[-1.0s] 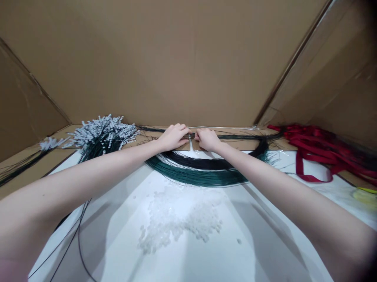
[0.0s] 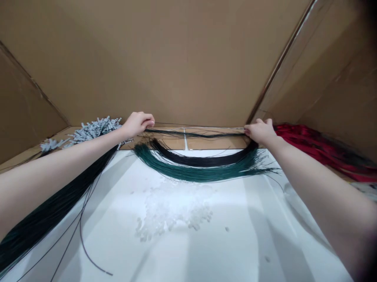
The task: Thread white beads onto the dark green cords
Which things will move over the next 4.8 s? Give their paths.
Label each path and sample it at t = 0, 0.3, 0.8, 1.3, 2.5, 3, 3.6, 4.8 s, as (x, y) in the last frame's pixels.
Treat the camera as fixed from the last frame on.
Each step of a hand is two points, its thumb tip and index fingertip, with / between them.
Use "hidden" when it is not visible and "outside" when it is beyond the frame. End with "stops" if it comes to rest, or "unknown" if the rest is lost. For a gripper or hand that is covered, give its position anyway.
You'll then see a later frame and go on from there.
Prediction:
pair of dark green cords: (199, 132) (198, 123) (196, 112) (225, 107) hidden outside outside outside
left hand: (154, 122)/(152, 127) (144, 121)/(143, 126) (133, 122)/(133, 127) (98, 149)/(99, 152) outside (151, 265)/(150, 266) (167, 257)/(172, 263) (176, 248)/(174, 247)
right hand: (245, 133)/(245, 128) (250, 128)/(251, 123) (255, 106)/(258, 104) (358, 56)/(319, 61) outside (183, 266)/(185, 273) (174, 273)/(180, 271) (178, 264)/(184, 277)

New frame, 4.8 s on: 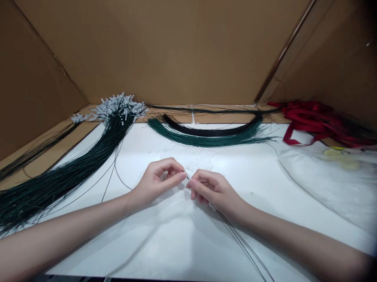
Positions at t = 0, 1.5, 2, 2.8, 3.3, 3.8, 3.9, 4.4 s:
left hand: (186, 174)/(184, 176) (187, 178)/(185, 181) (181, 166)/(183, 166) (184, 171)/(185, 172) (183, 171)/(184, 173) (180, 168)/(182, 172) (180, 168)/(183, 171) (187, 178)/(186, 167)

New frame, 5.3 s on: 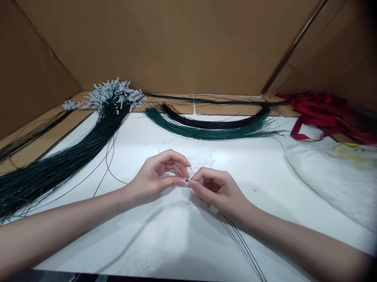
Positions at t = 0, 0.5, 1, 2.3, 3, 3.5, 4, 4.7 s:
pair of dark green cords: (233, 226) (233, 226) (233, 226) (233, 226) (233, 226) (231, 226) (223, 225) (228, 226)
left hand: (188, 184)/(188, 167) (189, 184)/(188, 170) (189, 184)/(190, 171) (190, 184)/(191, 169) (188, 183)/(193, 168) (187, 176)/(188, 164) (182, 169)/(183, 158) (184, 167)/(187, 167)
right hand: (190, 182)/(193, 192) (191, 185)/(193, 193) (191, 185)/(193, 194) (189, 182)/(196, 185) (188, 183)/(194, 179) (189, 184)/(198, 184) (192, 180)/(191, 181) (192, 179)/(194, 187)

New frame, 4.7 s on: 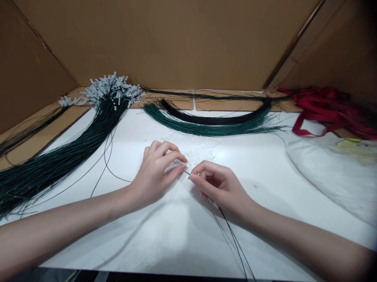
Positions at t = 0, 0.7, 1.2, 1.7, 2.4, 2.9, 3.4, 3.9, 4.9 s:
small white bead: hidden hidden (186, 171) (185, 173) (184, 174) (185, 175) (185, 175) (186, 175) (188, 179)
left hand: (183, 163)/(186, 163) (184, 164)/(184, 167) (186, 173)/(186, 167) (186, 172)/(186, 164) (187, 173)/(187, 165) (187, 176)/(186, 166) (186, 177)/(186, 167) stops

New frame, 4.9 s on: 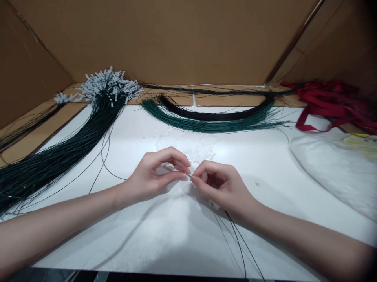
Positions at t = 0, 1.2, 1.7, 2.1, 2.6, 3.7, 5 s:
pair of dark green cords: (233, 223) (233, 223) (233, 223) (233, 223) (231, 223) (229, 221) (225, 221)
right hand: (192, 181)/(196, 187) (192, 181)/(196, 188) (192, 182)/(196, 188) (192, 182)/(195, 188) (191, 180)/(194, 187) (193, 172)/(195, 171) (189, 177)/(194, 184)

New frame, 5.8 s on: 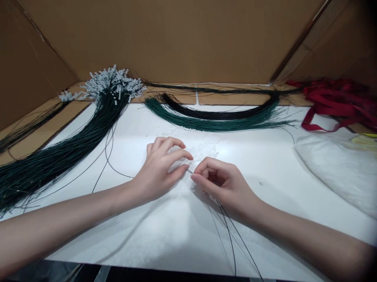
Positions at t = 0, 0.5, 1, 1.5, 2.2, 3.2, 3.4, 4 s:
left hand: (185, 164)/(191, 162) (187, 165)/(189, 169) (191, 172)/(192, 166) (190, 172)/(191, 161) (190, 170)/(192, 163) (191, 173)/(191, 166) stops

